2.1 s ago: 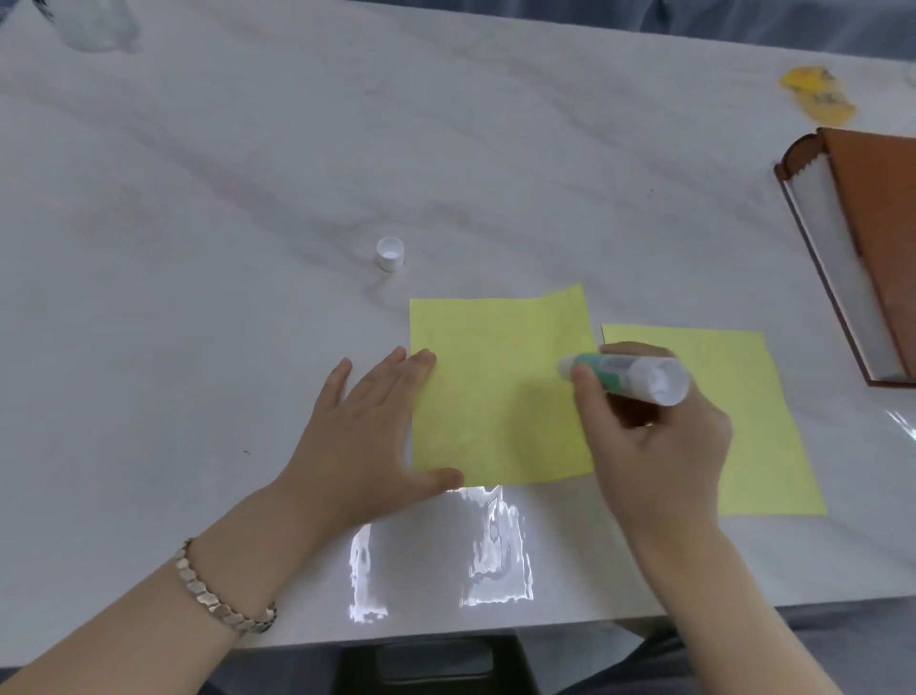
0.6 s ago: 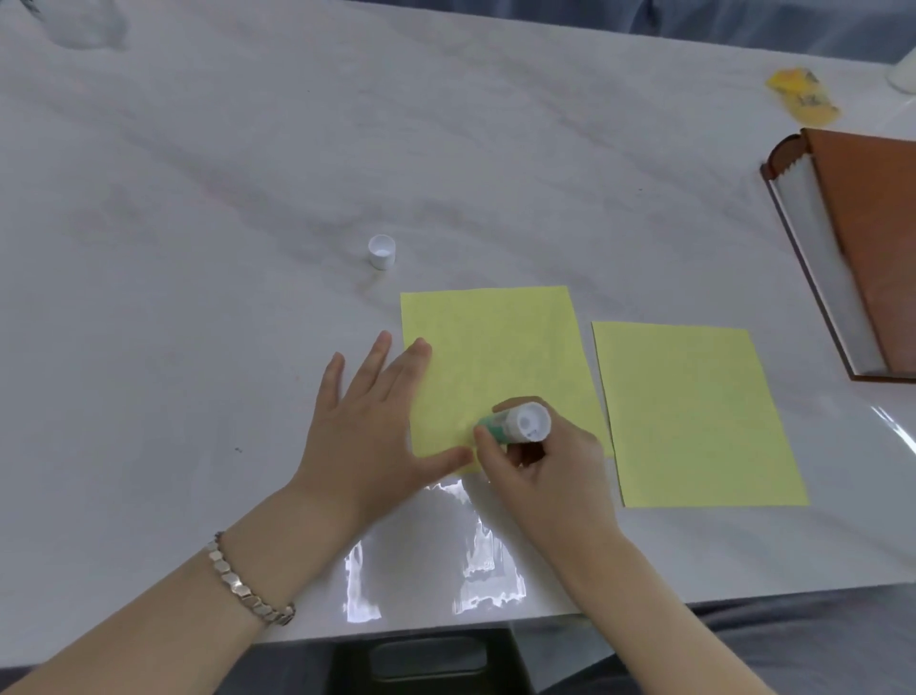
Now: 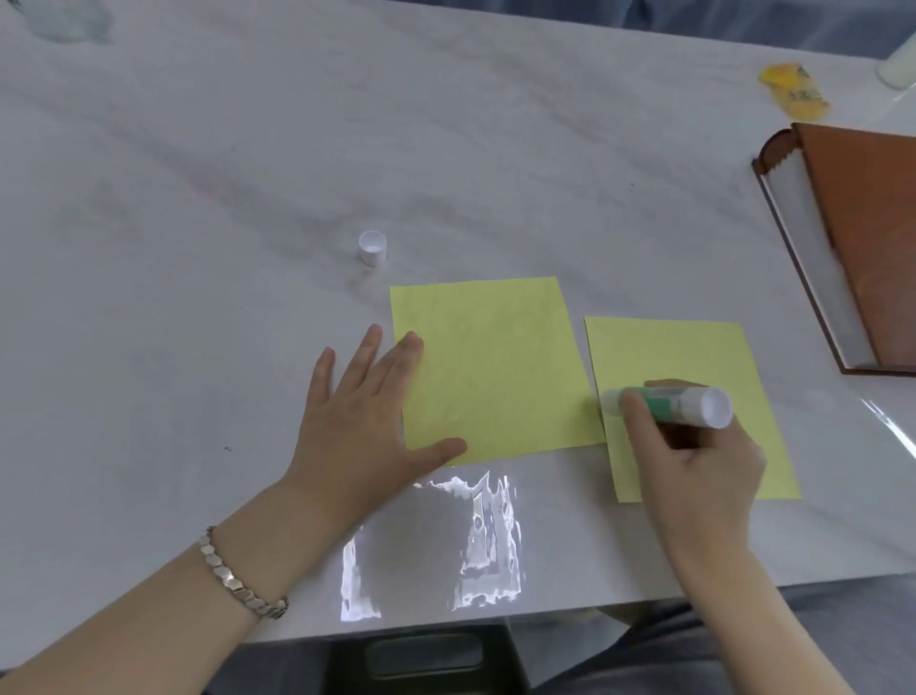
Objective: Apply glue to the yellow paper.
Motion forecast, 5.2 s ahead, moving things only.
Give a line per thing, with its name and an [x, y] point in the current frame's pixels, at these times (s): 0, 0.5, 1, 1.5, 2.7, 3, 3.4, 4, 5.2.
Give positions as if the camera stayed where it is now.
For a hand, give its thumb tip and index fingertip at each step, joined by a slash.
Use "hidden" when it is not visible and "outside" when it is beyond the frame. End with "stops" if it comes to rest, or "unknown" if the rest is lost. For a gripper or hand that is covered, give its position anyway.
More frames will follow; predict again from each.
green and white glue stick: [670, 406] [509, 411] [461, 425] [547, 404] [631, 387] [626, 377] [609, 323] [663, 269] [550, 200]
yellow square paper: [494, 367] [485, 342] stops
left hand: [469, 435]/[420, 322] [423, 410]/[421, 299] [422, 410]/[419, 298] [415, 412]/[416, 300] [420, 410]/[418, 300] [441, 420]/[420, 299] [445, 430]/[419, 296] [440, 426]/[425, 303] [426, 364]/[425, 352]
right hand: [621, 391]/[637, 393] [465, 414]/[479, 409] [429, 428]/[439, 429] [514, 410]/[519, 415] [592, 385]/[607, 387] [589, 379]/[593, 376] [578, 329]/[585, 332] [626, 274]/[640, 239] [595, 275]/[585, 245]

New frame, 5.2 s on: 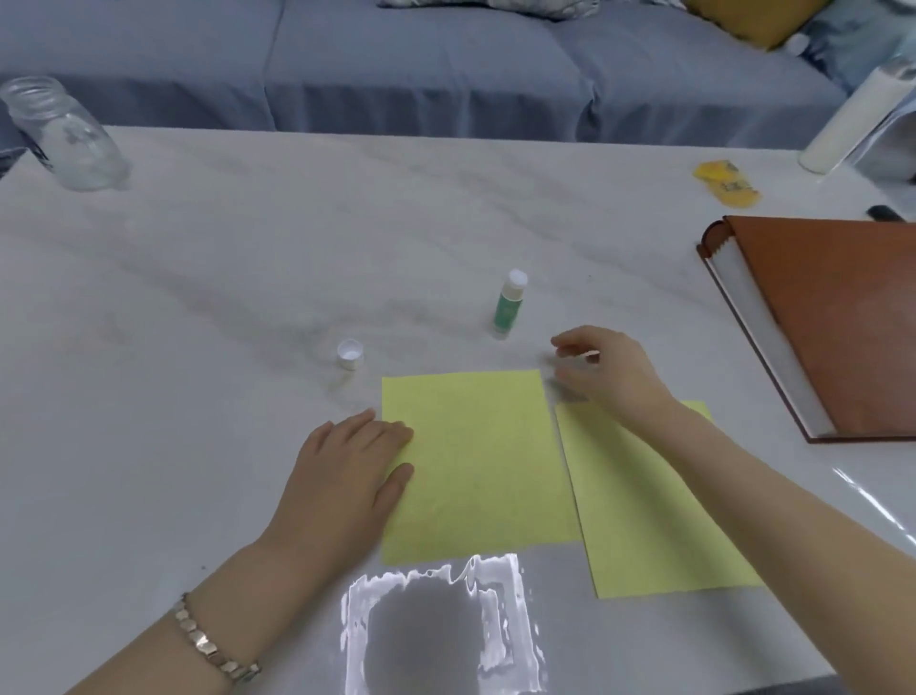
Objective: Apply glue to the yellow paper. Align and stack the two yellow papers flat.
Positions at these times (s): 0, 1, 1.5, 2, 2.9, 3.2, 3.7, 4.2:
yellow square paper: [655, 494] [532, 471] [514, 445] [499, 455] [480, 453] stops
left hand: [403, 467]/[405, 451] [455, 407]/[460, 438] [402, 421]/[388, 384] [390, 442]/[380, 401] [393, 444]/[385, 405] [390, 446]/[382, 411] stops
right hand: [561, 366]/[550, 339] [538, 360]/[540, 325] [557, 399]/[553, 398] [538, 412]/[538, 418] [518, 410]/[520, 413] [516, 411]/[519, 411] [520, 412]/[522, 404] [529, 425]/[533, 407]

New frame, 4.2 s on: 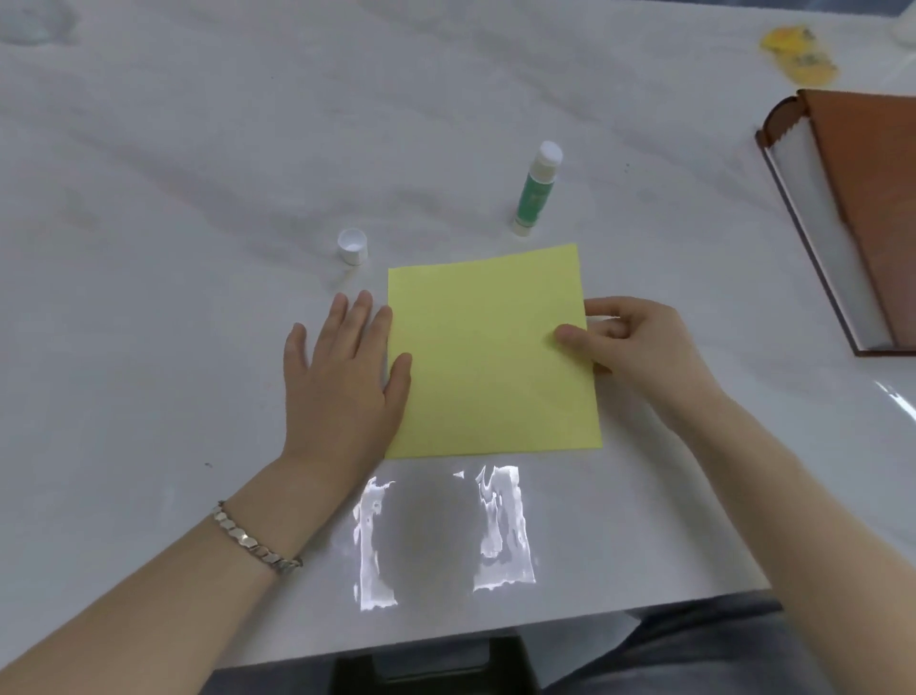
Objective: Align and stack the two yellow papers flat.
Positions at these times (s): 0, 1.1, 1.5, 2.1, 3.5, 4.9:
left hand: [403, 353]/[381, 314] [407, 356]/[387, 317] [436, 378]/[433, 357] [541, 441]/[485, 316] [498, 391]/[471, 333] [452, 315]/[427, 249]
right hand: [553, 328]/[557, 310] [563, 367]/[570, 364] [563, 365]/[577, 365] [565, 368]/[571, 365] [517, 382]/[519, 311] [554, 338]/[561, 312]

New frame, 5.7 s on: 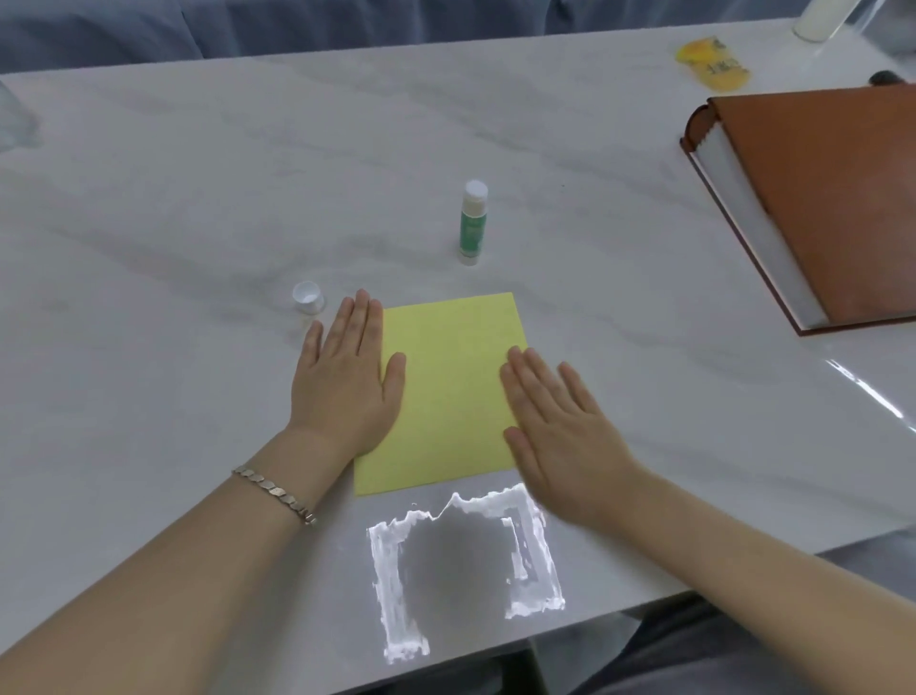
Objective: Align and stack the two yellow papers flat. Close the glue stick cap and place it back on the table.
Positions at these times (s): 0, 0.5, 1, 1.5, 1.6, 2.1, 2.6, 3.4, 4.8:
yellow square paper: [445, 393] [445, 393] [453, 381] [447, 396] [442, 398] [440, 411] [403, 394] [452, 404] [452, 404]
left hand: [397, 352]/[372, 293] [407, 354]/[414, 311] [412, 346]/[388, 287] [398, 326]/[422, 310] [432, 316]/[435, 307] [438, 324]/[450, 293] [350, 303]/[358, 280] [421, 399]/[413, 364] [321, 326]/[338, 307]
right hand: [505, 408]/[511, 376] [554, 361]/[552, 335] [505, 344]/[502, 351] [467, 325]/[459, 318] [466, 321]/[455, 322] [448, 328]/[445, 324] [541, 329]/[535, 321] [434, 374]/[434, 362] [459, 238]/[470, 244]

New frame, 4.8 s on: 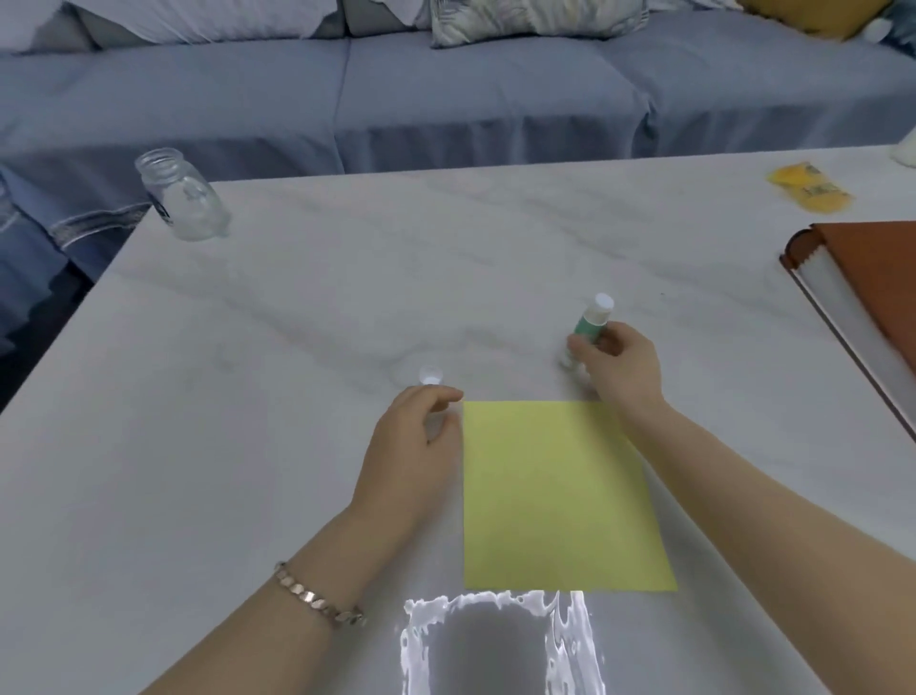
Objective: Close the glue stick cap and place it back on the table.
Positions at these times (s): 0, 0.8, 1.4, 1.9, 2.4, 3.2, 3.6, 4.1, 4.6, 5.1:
green and white glue stick: [588, 328] [663, 400] [661, 430] [643, 432] [656, 439] [634, 443] [649, 459] [613, 448] [651, 447] [642, 462]
small white glue cap: [431, 378] [431, 378] [431, 378] [431, 378] [431, 378] [431, 378] [431, 378] [431, 378] [435, 376] [530, 432]
left hand: [453, 409]/[471, 395] [596, 464]/[584, 439] [563, 448]/[576, 469] [575, 460]/[561, 429] [589, 473]/[580, 448] [581, 434]/[566, 434] [584, 439]/[586, 477] [514, 399]/[530, 468] [453, 382]/[449, 370] [563, 467]/[554, 414]
right hand: [571, 337]/[579, 342] [611, 404]/[605, 404] [615, 431]/[609, 427] [596, 425]/[611, 431] [613, 443]/[614, 428] [598, 452]/[597, 440] [605, 469]/[601, 439] [586, 451]/[589, 436] [614, 447]/[600, 432] [574, 483]/[557, 441]

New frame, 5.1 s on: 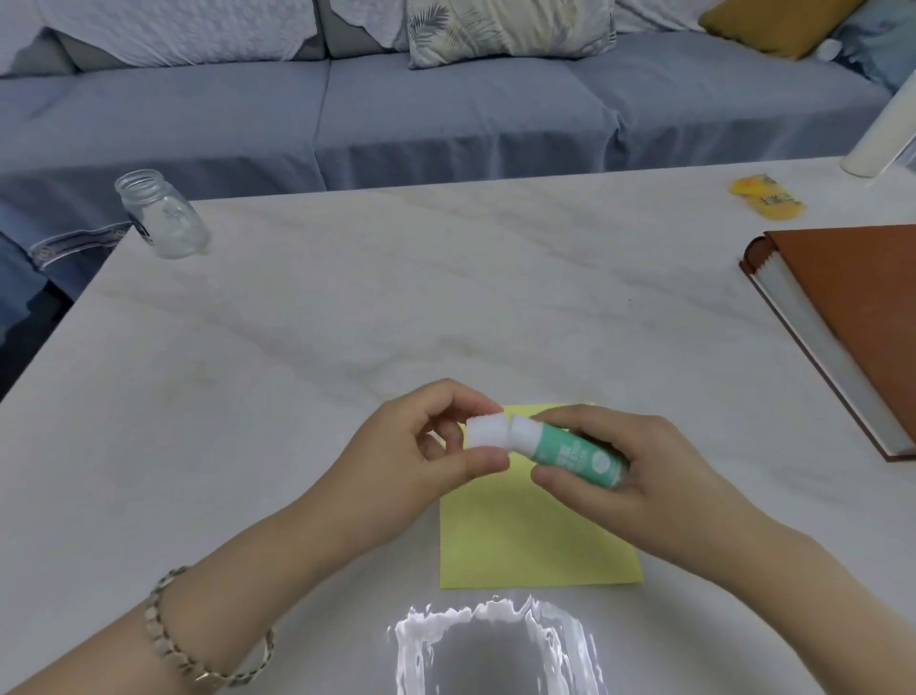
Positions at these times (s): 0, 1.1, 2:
green and white glue stick: [567, 451] [557, 493] [418, 343]
small white glue cap: [487, 433] [522, 474] [412, 315]
left hand: [517, 464]/[510, 416] [525, 424]/[491, 473] [423, 326]/[414, 309]
right hand: [527, 479]/[512, 441] [497, 516]/[545, 526] [512, 426]/[506, 410]

